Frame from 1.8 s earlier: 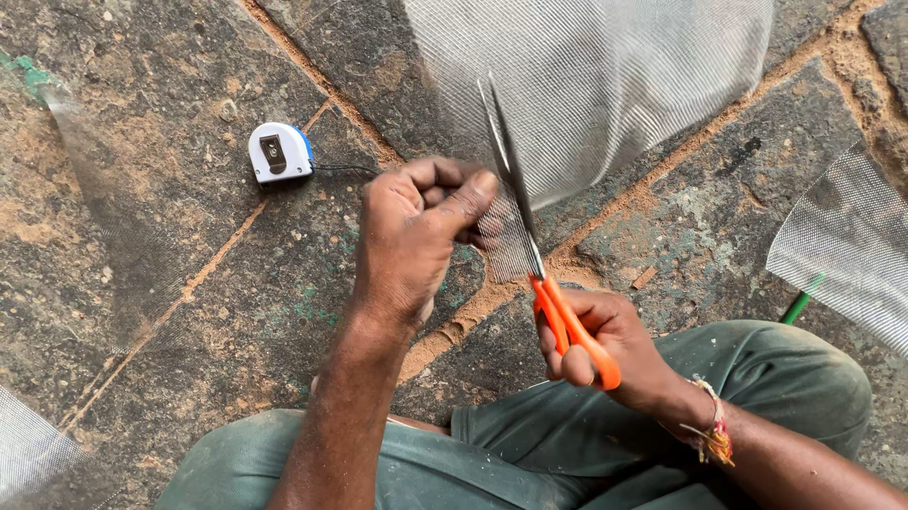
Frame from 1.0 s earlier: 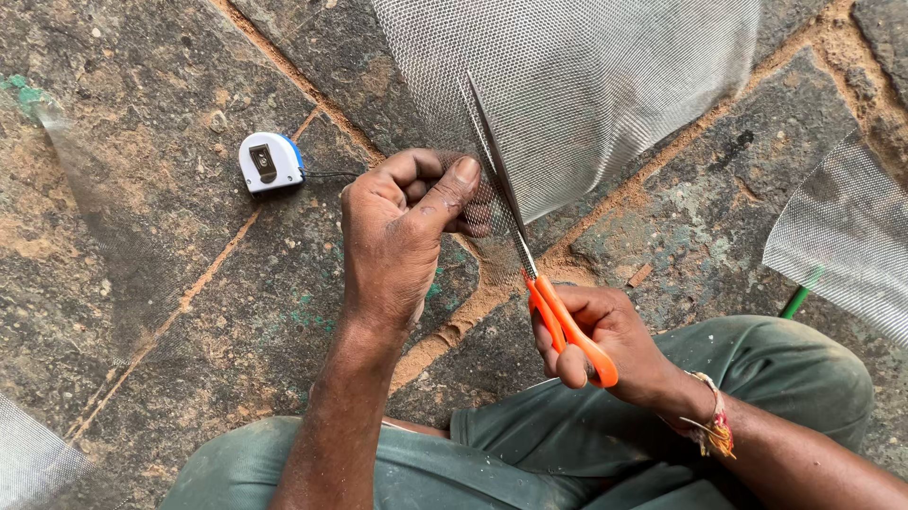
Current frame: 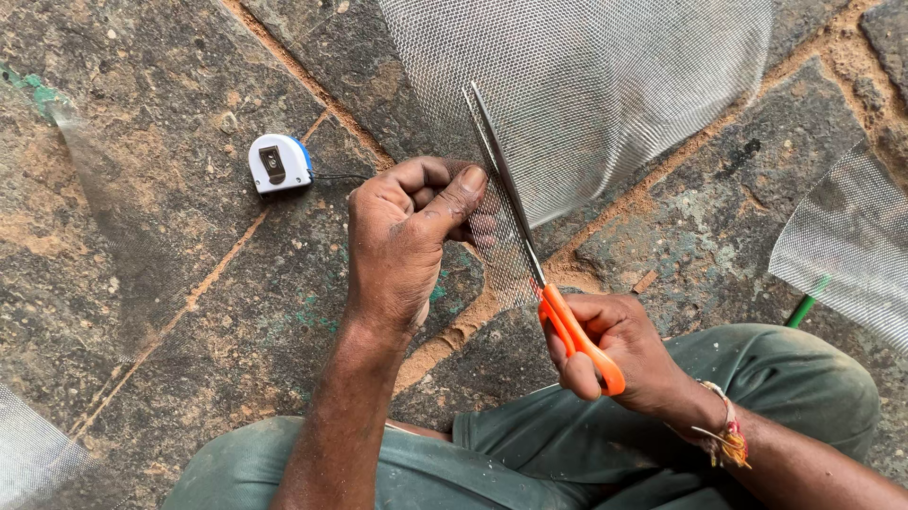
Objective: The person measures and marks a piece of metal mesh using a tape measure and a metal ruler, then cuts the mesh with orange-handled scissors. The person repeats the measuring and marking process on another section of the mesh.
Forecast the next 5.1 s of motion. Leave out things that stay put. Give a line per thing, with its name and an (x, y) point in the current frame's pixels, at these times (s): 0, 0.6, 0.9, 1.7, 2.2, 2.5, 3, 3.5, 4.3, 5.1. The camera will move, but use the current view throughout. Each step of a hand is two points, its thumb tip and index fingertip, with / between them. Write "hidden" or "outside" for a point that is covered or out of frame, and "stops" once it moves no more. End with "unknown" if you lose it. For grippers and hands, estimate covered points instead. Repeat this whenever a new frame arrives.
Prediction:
narrow metal mesh strip: hidden (507, 274) (508, 273) (502, 258) (514, 286) (514, 286) (510, 288) (509, 269) (522, 301) (515, 305)
left hand: (477, 174)/(482, 186) (489, 186)/(495, 191) (490, 185)/(495, 190) (472, 158)/(477, 162) (480, 170)/(485, 182) (481, 170)/(487, 180) (481, 172)/(487, 179) (462, 148)/(468, 166) (488, 169)/(489, 194) (484, 170)/(490, 190)
right hand: (545, 353)/(545, 339) (558, 345)/(542, 329) (551, 350)/(544, 334) (549, 366)/(560, 348) (546, 349)/(542, 336) (547, 350)/(541, 335) (547, 352)/(556, 344) (547, 358)/(557, 354) (566, 361)/(548, 329) (565, 368)/(555, 346)

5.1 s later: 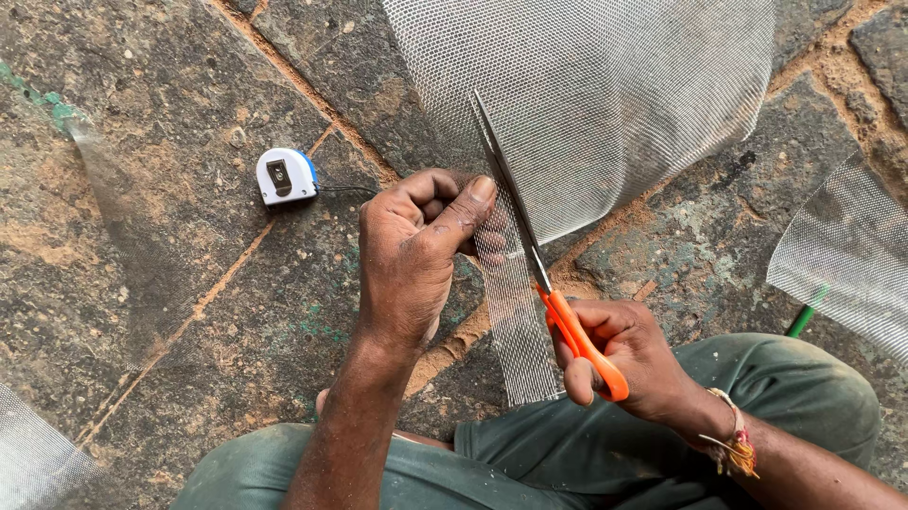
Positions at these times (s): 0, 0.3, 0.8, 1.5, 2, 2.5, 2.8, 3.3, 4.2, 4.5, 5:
wide metal mesh sheet: (585, 102) (599, 105) (591, 108) (593, 110) (592, 110) (593, 109) (602, 111) (605, 113) (591, 111) (602, 117) (621, 121)
narrow metal mesh strip: (515, 315) (526, 332) (529, 326) (530, 326) (527, 347) (529, 345) (536, 358) (540, 365) (542, 351) (548, 366) (551, 372)
left hand: (485, 183)/(491, 202) (505, 207)/(509, 228) (487, 178)/(496, 186) (485, 179)/(495, 197) (481, 181)/(492, 195) (484, 182)/(492, 195) (499, 197)/(511, 205) (506, 202)/(511, 221) (480, 172)/(480, 185) (481, 180)/(492, 176) (496, 182)/(502, 180)
right hand: (565, 377)/(557, 355) (565, 345)/(559, 345) (553, 357)/(540, 330) (555, 366)/(547, 341) (552, 363)/(558, 358) (569, 372)/(565, 358) (565, 348)/(549, 344) (561, 350)/(566, 353) (564, 395)/(575, 357) (566, 370)/(553, 333) (564, 369)/(568, 355)

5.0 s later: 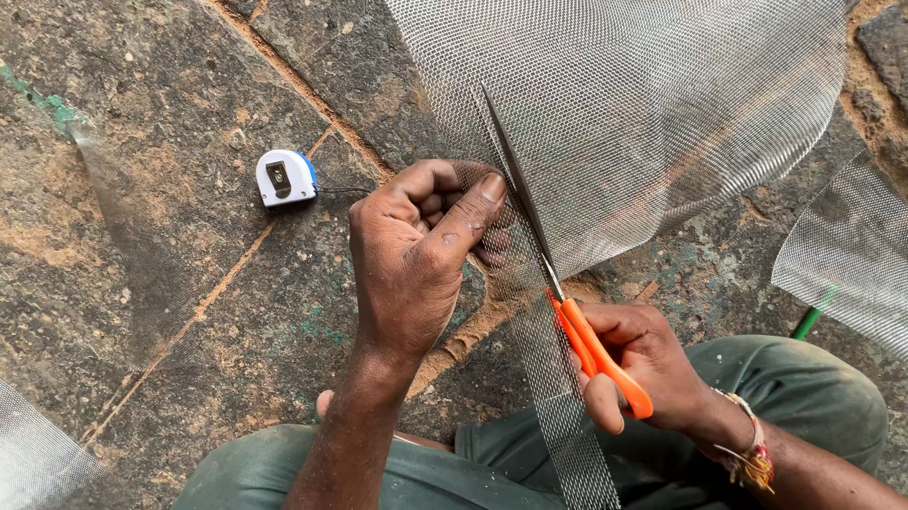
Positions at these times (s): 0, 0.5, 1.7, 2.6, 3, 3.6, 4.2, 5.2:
wide metal mesh sheet: (621, 120) (622, 118) (643, 118) (631, 119) (632, 117) (620, 117) (659, 125) (657, 120)
narrow metal mesh strip: (550, 375) (550, 379) (553, 384) (559, 385) (557, 385) (568, 385) (577, 386) (569, 384)
left hand: (494, 183)/(501, 181) (492, 185)/(502, 183) (517, 213)/(525, 210) (498, 183)/(507, 199) (497, 187)/(506, 198) (467, 155)/(480, 167) (497, 175)/(503, 187) (498, 178)/(506, 183)
right hand: (566, 371)/(570, 357) (562, 371)/(566, 354) (562, 380)/(553, 334) (561, 380)/(557, 347) (564, 381)/(557, 344) (554, 380)/(562, 365) (565, 373)/(551, 328) (576, 400)/(585, 362)

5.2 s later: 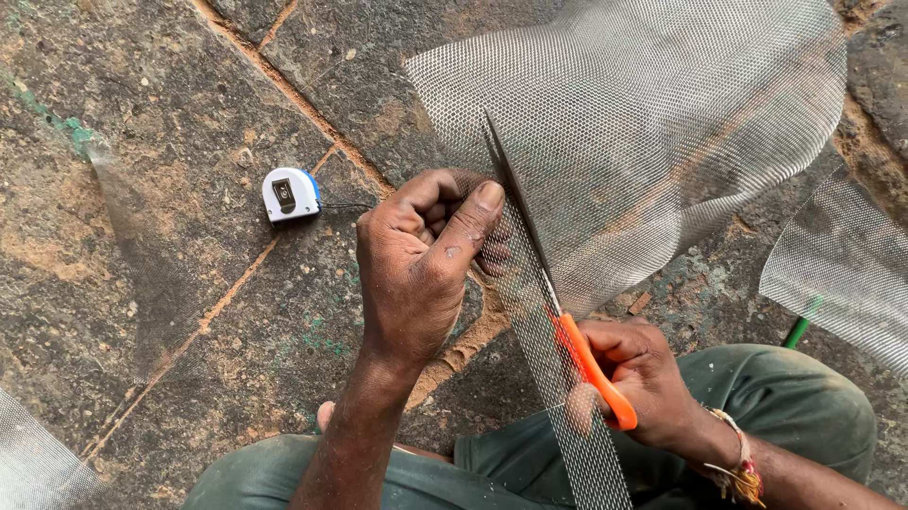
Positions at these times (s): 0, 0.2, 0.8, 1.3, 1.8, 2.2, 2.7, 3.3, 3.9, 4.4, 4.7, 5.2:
orange-handled scissors: (556, 310) (555, 310) (559, 313) (585, 308) (578, 303) (570, 319) (574, 331) (575, 330) (576, 329) (574, 327) (575, 327) (564, 331)
wide metal mesh sheet: (638, 139) (637, 139) (647, 146) (696, 151) (717, 158) (722, 177) (729, 190) (732, 185) (738, 185) (742, 176) (742, 176) (730, 181)
narrow metal mesh strip: (562, 390) (558, 389) (563, 393) (558, 434) (562, 445) (571, 451) (577, 448) (575, 445) (580, 449) (575, 446) (577, 444) (561, 447)
left hand: (492, 192)/(500, 197) (490, 193)/(498, 198) (492, 198)/(500, 202) (525, 220)/(532, 234) (539, 251)/(544, 256) (522, 234)/(536, 235) (532, 239)/(538, 229) (533, 241)/(540, 232) (535, 242)/(541, 232) (530, 240)/(537, 226) (529, 239)/(536, 229) (490, 202)/(502, 203)
right hand: (572, 409)/(581, 371) (587, 412)/(562, 360) (611, 408)/(559, 358) (656, 427)/(569, 349) (610, 435)/(566, 365) (612, 476)/(572, 393) (630, 482)/(563, 389) (606, 462)/(558, 373) (569, 426)/(578, 401) (579, 447)/(580, 395) (596, 460)/(576, 392) (585, 468)/(576, 400)

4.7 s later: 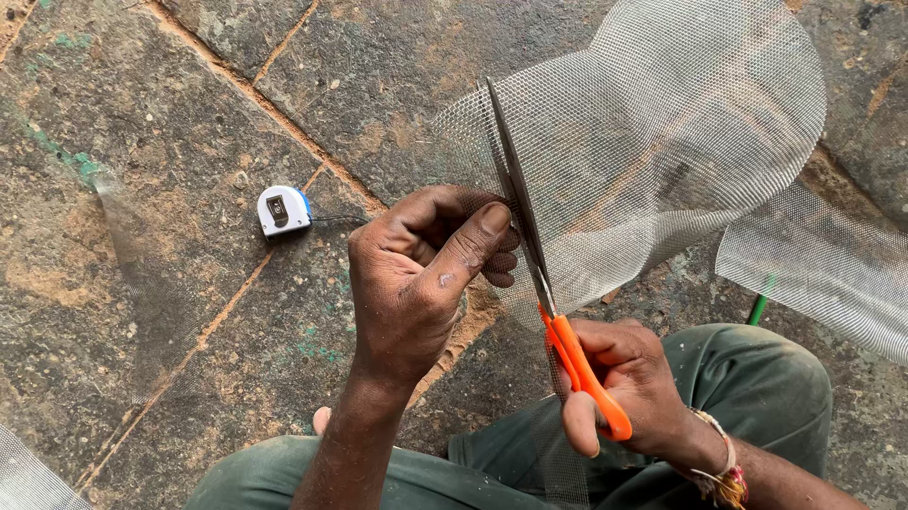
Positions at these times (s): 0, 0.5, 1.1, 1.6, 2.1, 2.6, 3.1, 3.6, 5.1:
orange-handled scissors: (550, 310) (541, 315) (548, 314) (546, 316) (546, 315) (552, 301) (540, 311) (543, 315) (799, 369)
wide metal mesh sheet: (660, 149) (648, 151) (672, 157) (673, 158) (672, 156) (716, 171) (693, 173) (708, 174) (540, 98)
narrow metal mesh strip: (550, 397) (534, 397) (548, 394) (546, 392) (545, 390) (549, 387) (535, 388) (532, 388) hidden
left hand: (494, 218)/(501, 212) (456, 185)/(468, 189) (481, 202)/(491, 208) (480, 201)/(493, 205) (479, 205)/(489, 208) (503, 220)/(512, 218) (482, 200)/(492, 203) (483, 202)/(493, 205) outside
right hand: (576, 426)/(558, 374) (567, 436)/(559, 381) (583, 428)/(554, 378) (573, 430)/(548, 377) (571, 429)/(547, 375) (559, 395)/(549, 364) (559, 410)/(538, 368) (552, 409)/(537, 374) (721, 382)/(713, 323)

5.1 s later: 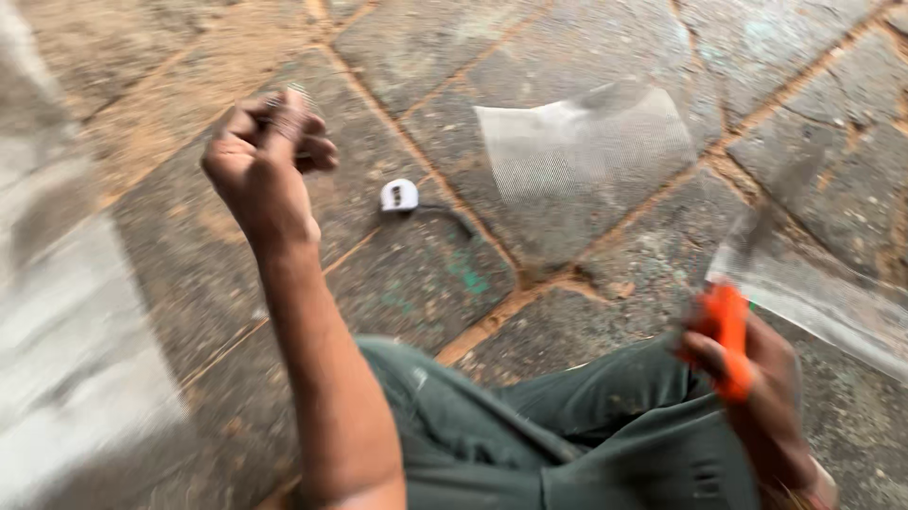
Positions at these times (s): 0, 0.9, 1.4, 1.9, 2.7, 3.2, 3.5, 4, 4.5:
orange-handled scissors: (731, 283) outside outside hidden hidden outside stops
wide metal mesh sheet: (582, 142) (582, 142) (557, 176) (550, 198) (576, 206) outside outside outside (830, 273)
rectangular metal mesh piece: (816, 290) (816, 290) (816, 290) (816, 290) (816, 290) (816, 290) (793, 299) (695, 170) (501, 225)
left hand: (285, 94)/(295, 113) (378, 133)/(360, 120) (515, 204)/(486, 159) (506, 233)/(500, 212) (422, 192)/(373, 170) (501, 198)/(486, 170) (667, 292)/(702, 250) (565, 137)/(573, 132) (400, 173)/(407, 168)
right hand: (696, 334)/(694, 306) outside outside (656, 254)/(725, 239) (663, 245)/(670, 236) outside outside outside (819, 353)/(816, 355)

